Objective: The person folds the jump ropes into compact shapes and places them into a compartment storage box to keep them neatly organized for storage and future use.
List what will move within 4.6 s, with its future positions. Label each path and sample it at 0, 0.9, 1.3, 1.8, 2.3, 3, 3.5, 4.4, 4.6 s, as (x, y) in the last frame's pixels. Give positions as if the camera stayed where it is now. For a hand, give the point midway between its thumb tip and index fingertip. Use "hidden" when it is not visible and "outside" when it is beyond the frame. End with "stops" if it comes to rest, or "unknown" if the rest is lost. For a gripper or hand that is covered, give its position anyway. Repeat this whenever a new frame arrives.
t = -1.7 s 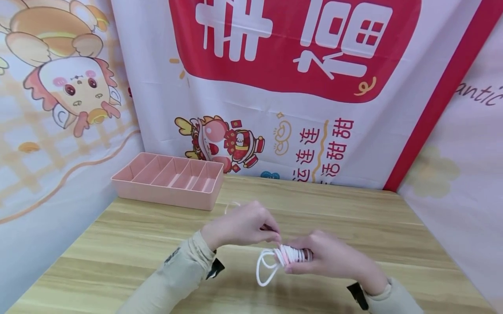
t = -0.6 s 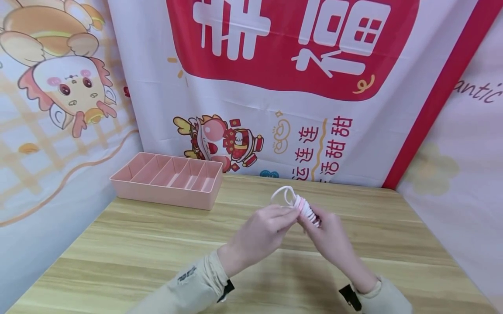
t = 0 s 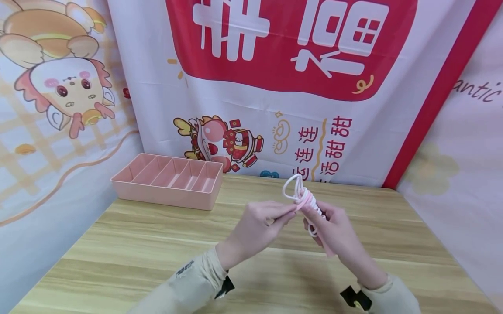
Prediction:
pink and white jump rope: (312, 209) (312, 211) (316, 208) (314, 209) (308, 210) stops
left hand: (293, 211) (292, 219) (285, 212) (279, 198) (277, 196) (278, 209) (278, 204) (274, 211) (275, 208)
right hand: (298, 211) (298, 211) (302, 210) (300, 211) (295, 215) (294, 218) stops

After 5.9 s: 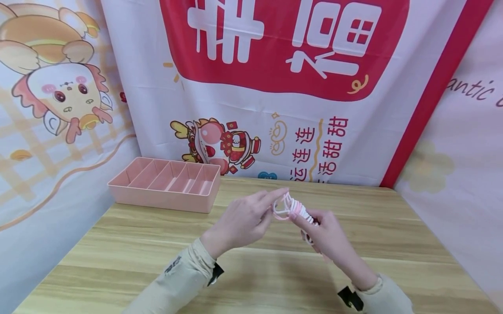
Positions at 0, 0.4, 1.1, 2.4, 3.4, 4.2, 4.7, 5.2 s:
pink and white jump rope: (301, 213) (298, 215) (302, 211) (311, 205) (317, 201) stops
left hand: (277, 201) (276, 199) (279, 212) (291, 236) (295, 249) (289, 236) (289, 237) (291, 245)
right hand: (288, 219) (286, 222) (289, 217) (297, 208) (306, 200) stops

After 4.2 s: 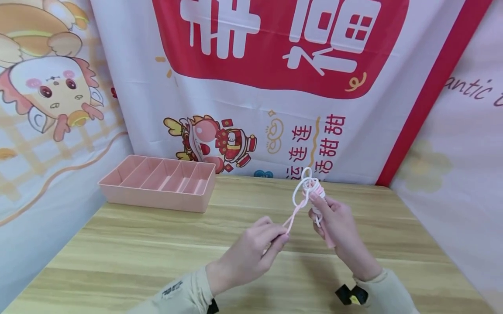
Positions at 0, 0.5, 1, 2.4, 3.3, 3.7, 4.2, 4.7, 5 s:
pink and white jump rope: (317, 199) (316, 198) (315, 201) (312, 198) (307, 201) (307, 202) (302, 204) (293, 213) (291, 215)
left hand: (286, 239) (286, 240) (288, 249) (260, 204) (251, 189) (265, 210) (282, 232) (286, 232) (288, 237)
right hand: (305, 197) (306, 195) (305, 197) (303, 197) (299, 202) (299, 202) (295, 208) (286, 215) (284, 216)

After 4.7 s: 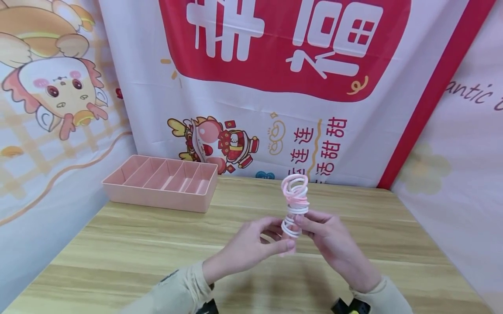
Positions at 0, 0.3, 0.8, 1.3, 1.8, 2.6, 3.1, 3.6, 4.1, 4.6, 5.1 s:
pink and white jump rope: (296, 213) (294, 215) (292, 216) (290, 216) (289, 216) (285, 215) (280, 208) (237, 185) (204, 173) stops
left hand: (288, 232) (290, 237) (290, 241) (289, 234) (288, 234) (284, 236) (279, 226) (238, 200) (202, 184) (195, 183) (195, 181)

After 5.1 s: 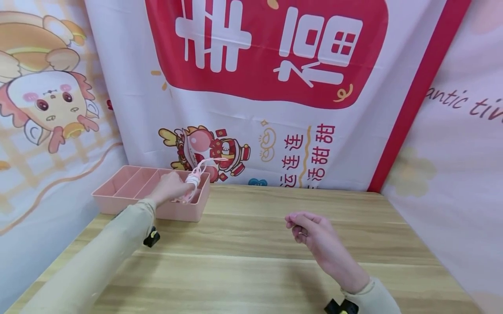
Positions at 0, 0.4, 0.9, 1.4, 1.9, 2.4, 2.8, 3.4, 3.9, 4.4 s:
pink and white jump rope: (192, 182) (193, 183) (194, 182) (195, 182) (197, 183) (194, 196) stops
left hand: (187, 189) (188, 191) (190, 188) (191, 186) (190, 189) (185, 196) (183, 196) (179, 197) (180, 200) (181, 195)
right hand: (284, 217) (284, 218) (283, 219) (282, 222) (281, 224) stops

